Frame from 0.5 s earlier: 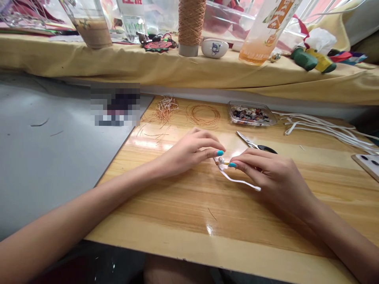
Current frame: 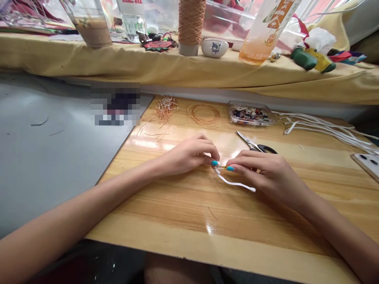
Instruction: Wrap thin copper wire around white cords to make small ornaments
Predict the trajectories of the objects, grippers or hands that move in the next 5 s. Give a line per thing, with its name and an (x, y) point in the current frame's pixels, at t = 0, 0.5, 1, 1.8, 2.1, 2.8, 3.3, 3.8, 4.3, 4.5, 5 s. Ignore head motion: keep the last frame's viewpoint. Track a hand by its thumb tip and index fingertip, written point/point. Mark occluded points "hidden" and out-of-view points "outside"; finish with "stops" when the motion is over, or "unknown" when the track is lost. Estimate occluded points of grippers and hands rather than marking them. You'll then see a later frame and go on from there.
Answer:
white cord ornament with copper wire: (220, 174) (217, 178) (223, 167) (218, 173) (218, 171) (218, 179) (216, 178) (218, 176) (219, 172) (220, 172) (221, 156)
yellow tweezers: (232, 167) (231, 170) (235, 161) (231, 169) (231, 168) (235, 177) (234, 175) (228, 170) (230, 164) (233, 164) (271, 153)
left hand: (214, 159)/(218, 164) (215, 162)/(219, 170) (217, 140)/(218, 145) (219, 155)/(221, 158) (218, 154)/(219, 157) (221, 165)/(230, 165) (221, 166)/(225, 170) (220, 163)/(220, 168) (220, 160)/(220, 163) (221, 160)/(221, 164) (219, 146)/(218, 148)
right hand: (233, 165)/(226, 170) (233, 167)/(225, 172) (239, 160)/(234, 162) (233, 171)/(233, 170) (233, 166)/(230, 172) (228, 172)/(240, 189) (230, 169)/(238, 187) (232, 170)/(224, 173) (234, 165)/(225, 165) (238, 166)/(227, 164) (242, 148)/(235, 149)

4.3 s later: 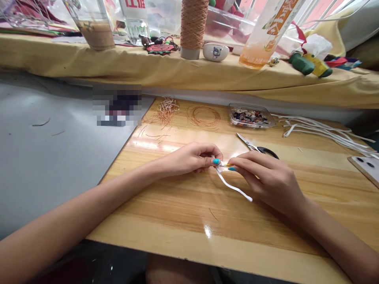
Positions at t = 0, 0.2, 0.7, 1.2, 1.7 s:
white cord ornament with copper wire: (220, 174) (221, 174) (222, 158) (230, 150) (224, 152)
yellow tweezers: (231, 166) (234, 165) (271, 155) (262, 164) (247, 180)
left hand: (221, 162)/(221, 165) (222, 162)/(222, 166) (220, 148)/(219, 150) (224, 154)/(221, 143) (225, 160)/(220, 156)
right hand: (235, 166)/(226, 167) (238, 167)/(228, 166) (243, 150)/(235, 151) (238, 158)/(232, 164) (238, 165)/(228, 158)

